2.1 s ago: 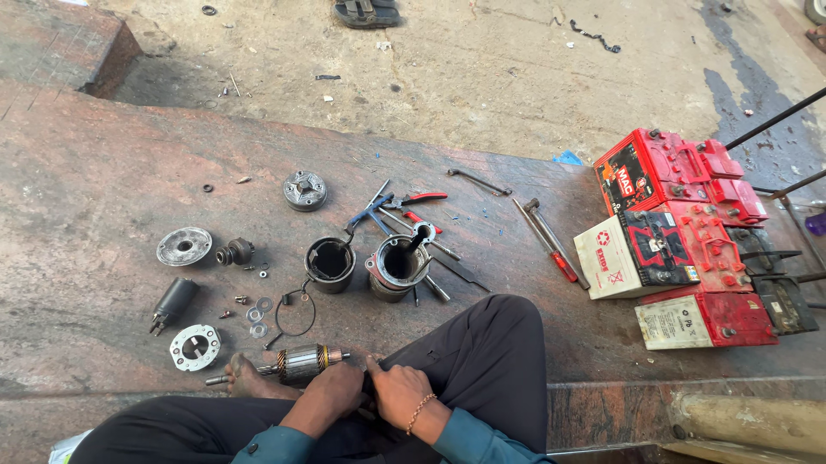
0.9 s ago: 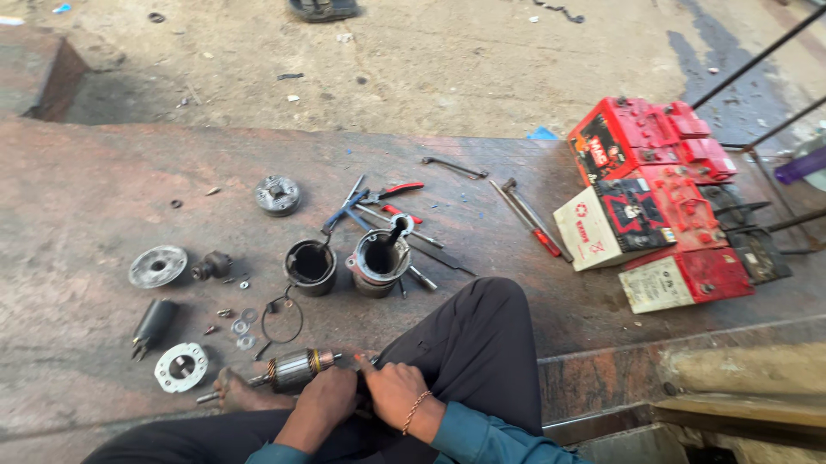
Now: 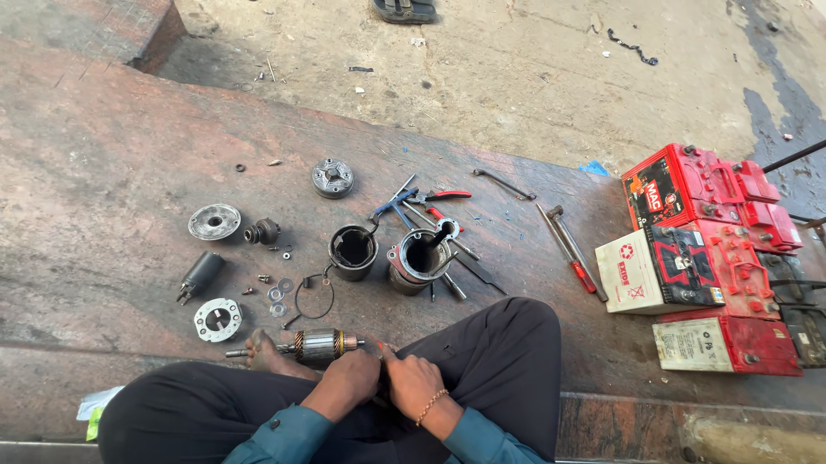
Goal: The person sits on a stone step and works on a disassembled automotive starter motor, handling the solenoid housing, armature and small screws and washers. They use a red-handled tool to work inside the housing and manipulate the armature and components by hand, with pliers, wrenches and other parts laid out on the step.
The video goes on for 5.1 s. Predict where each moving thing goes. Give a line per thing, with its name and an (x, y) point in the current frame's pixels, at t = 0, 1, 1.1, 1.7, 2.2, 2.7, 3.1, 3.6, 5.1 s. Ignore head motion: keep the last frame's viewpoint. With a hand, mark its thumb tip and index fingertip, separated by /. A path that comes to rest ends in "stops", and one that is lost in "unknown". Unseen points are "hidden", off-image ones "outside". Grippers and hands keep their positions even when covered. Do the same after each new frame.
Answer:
red hacksaw blade piece: (382, 348) (390, 346) (387, 345) (383, 345) (390, 342) (397, 339) (402, 333) hidden hidden
left hand: (370, 383)/(366, 378) (378, 376)/(373, 368) (375, 378)/(371, 375) (372, 378)/(368, 375) (384, 370)/(382, 361) (397, 370)/(387, 355) (397, 363)/(391, 350) (390, 362)/(385, 353) (388, 367)/(383, 361)
right hand: (398, 379)/(386, 342) (404, 372)/(390, 338) (401, 374)/(387, 339) (398, 372)/(386, 339) (406, 362)/(391, 340) (410, 353)/(399, 332) (408, 345)/(399, 321) (401, 349)/(396, 331) (364, 364)/(360, 346)

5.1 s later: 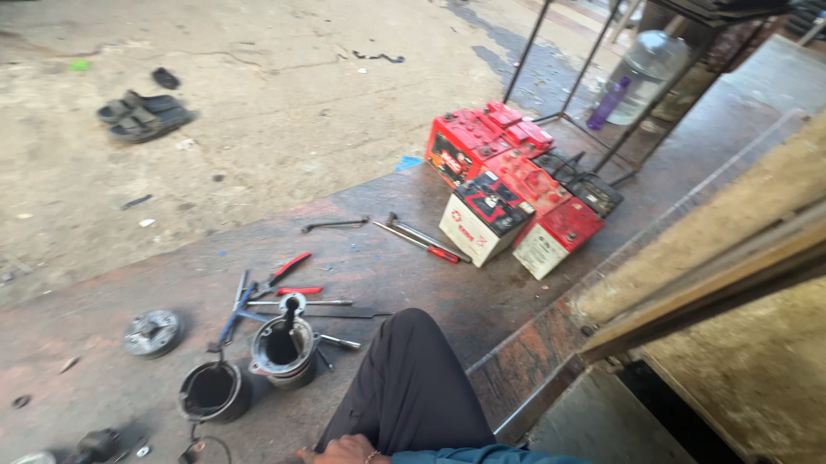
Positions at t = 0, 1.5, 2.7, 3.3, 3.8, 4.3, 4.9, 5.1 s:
red hacksaw blade piece: hidden hidden (340, 431) (339, 439) (336, 444) (341, 446) (338, 455) (339, 458)
left hand: (350, 448)/(344, 446) (363, 438)/(343, 436) (356, 459)/(328, 448) (357, 461)/(328, 448) outside/(331, 447) outside outside (352, 462)/(327, 447)
right hand: outside/(310, 453) (363, 413)/(338, 402) (357, 434)/(335, 423) (347, 443)/(326, 433) (349, 447)/(329, 439) (356, 447)/(334, 439) (357, 453)/(332, 450) (356, 459)/(333, 454)

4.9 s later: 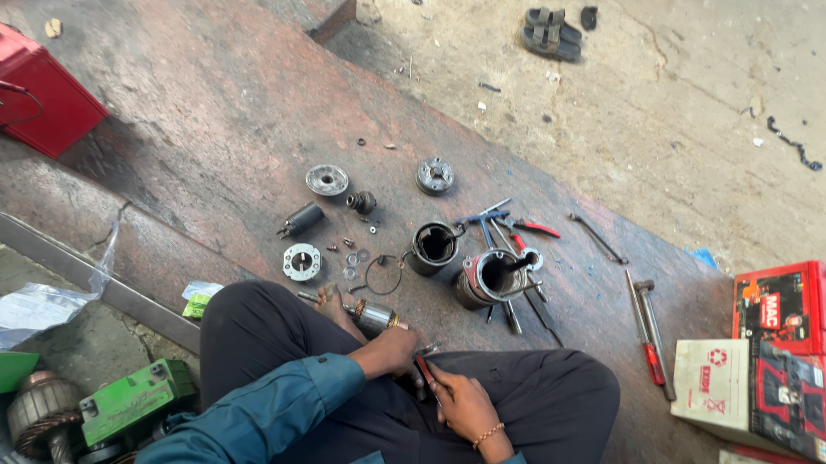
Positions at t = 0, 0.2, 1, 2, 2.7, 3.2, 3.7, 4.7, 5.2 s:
dark metal starter part with braided lead: (418, 376) (417, 380) (406, 391) (415, 379) (418, 365) (416, 368) stops
left hand: (416, 386)/(400, 362) (413, 379)/(410, 351) (403, 394)/(399, 347) (409, 394)/(402, 356) (417, 381)/(416, 353) (411, 383)/(400, 352) (412, 386)/(398, 354) (412, 386)/(400, 352) (411, 386)/(394, 364)
right hand: (434, 385)/(423, 361) (431, 387)/(422, 364) (420, 396)/(411, 370) (428, 394)/(426, 370) (431, 371)/(427, 354) stops

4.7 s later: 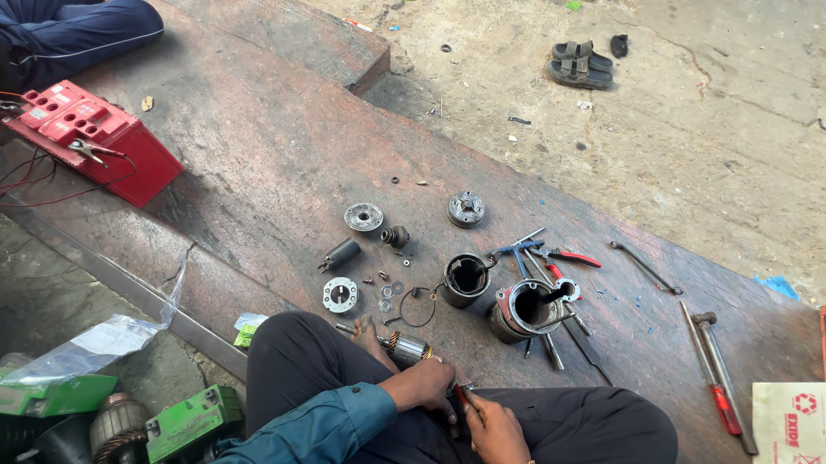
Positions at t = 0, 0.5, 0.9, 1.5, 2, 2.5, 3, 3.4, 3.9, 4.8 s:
red hacksaw blade piece: (463, 398) (463, 397) (465, 400) (470, 394) (465, 398) (474, 379) (491, 378) (463, 407) (473, 406) (435, 361)
dark metal starter part with braided lead: (454, 407) (456, 408) (455, 410) (462, 405) (459, 409) (437, 399) (431, 390) (457, 396) (464, 403) hidden
left hand: (450, 423)/(438, 387) (450, 423)/(432, 399) (451, 424)/(438, 394) (462, 421)/(444, 396) (460, 422)/(450, 392) (437, 408)/(432, 380) (439, 387)/(429, 377) (450, 404)/(444, 383) (463, 427)/(450, 381) (458, 376)/(452, 362)
right hand: (469, 408)/(465, 390) (470, 410)/(463, 393) (471, 409)/(467, 393) (476, 404)/(471, 387) (467, 410)/(462, 399) (494, 384)/(499, 378) (504, 379)/(512, 373) (470, 399)/(474, 380) (471, 407)/(466, 383) (441, 382)/(444, 364)

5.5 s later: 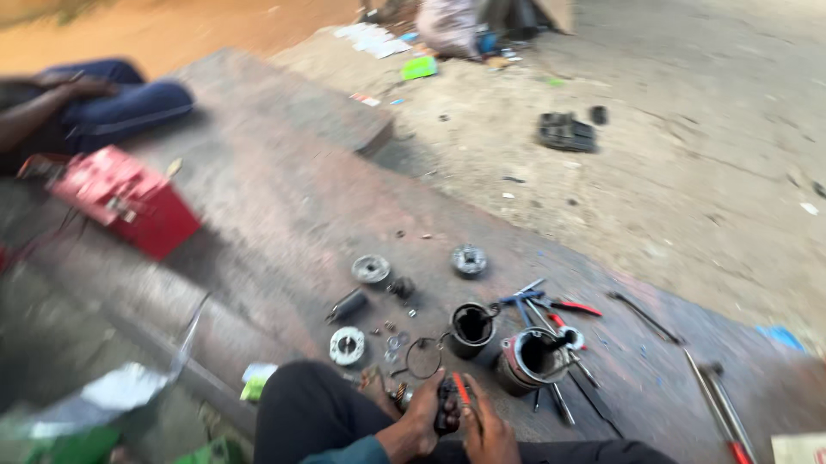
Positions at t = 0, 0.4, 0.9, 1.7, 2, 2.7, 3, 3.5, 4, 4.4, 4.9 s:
red hacksaw blade piece: (461, 389) (472, 393) (469, 392) (470, 394) (485, 387) (482, 391) (480, 393) (485, 390) (499, 382) (490, 394) (484, 393)
dark metal starter part with braided lead: (445, 403) (451, 400) (448, 399) (447, 401) (458, 406) (461, 407) (461, 407) (467, 424) (482, 413) (478, 419) (469, 421)
left hand: (444, 365)/(450, 396) (448, 366)/(454, 391) (442, 370)/(458, 382) (446, 374)/(459, 387) (457, 378)/(471, 392) (462, 367)/(469, 387) (457, 381)/(468, 391) (479, 403)/(488, 418) (485, 382)/(501, 400) (478, 386)/(492, 402) (480, 389)/(476, 409)
right hand: (468, 406)/(472, 372) (477, 409)/(476, 376) (474, 409)/(472, 379) (477, 410)/(476, 377) (492, 398)/(494, 369) (482, 412)/(478, 387) (491, 412)/(486, 382) (495, 409)/(491, 380) (508, 407)/(502, 374) (501, 423)/(492, 383) (491, 417)/(484, 381)

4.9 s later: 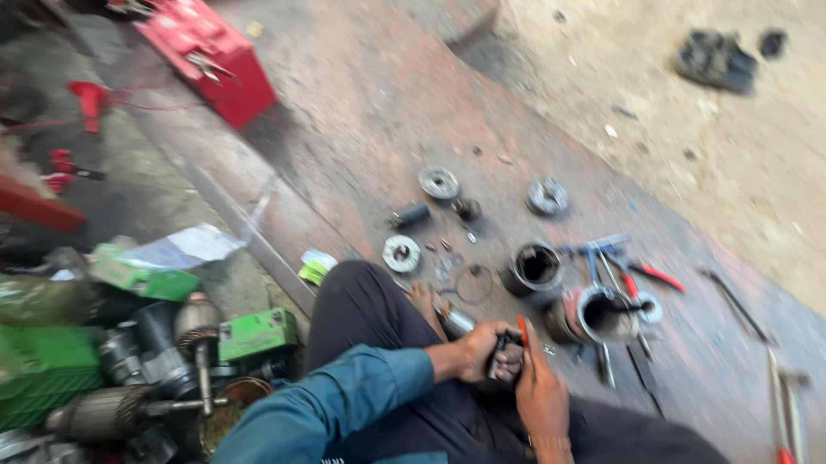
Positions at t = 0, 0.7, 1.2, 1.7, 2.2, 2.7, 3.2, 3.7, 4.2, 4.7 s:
red hacksaw blade piece: (524, 334) (515, 337) (515, 338) (512, 335) (578, 348) (569, 337) (516, 332) stops
dark metal starter part with braided lead: (501, 353) (487, 333) (483, 343) (484, 344) (485, 342) (499, 368) (491, 354) (494, 346) (496, 347) (494, 354)
left hand: (520, 328)/(511, 345) (501, 315)/(529, 312) (500, 308)/(522, 313) (490, 295)/(524, 309) (503, 309)/(538, 312) (510, 366)/(505, 379) (496, 313)/(487, 331) (493, 313)/(487, 327) (495, 314)/(491, 329) (500, 319)/(491, 320)
right hand: (525, 357)/(528, 324) (518, 361)/(527, 326) (520, 364)/(519, 323) (517, 365)/(516, 321) (571, 366)/(559, 352) (567, 354)/(557, 353) (530, 352)/(533, 328) (520, 354)/(523, 327) (517, 353)/(523, 324) (516, 351)/(522, 319)

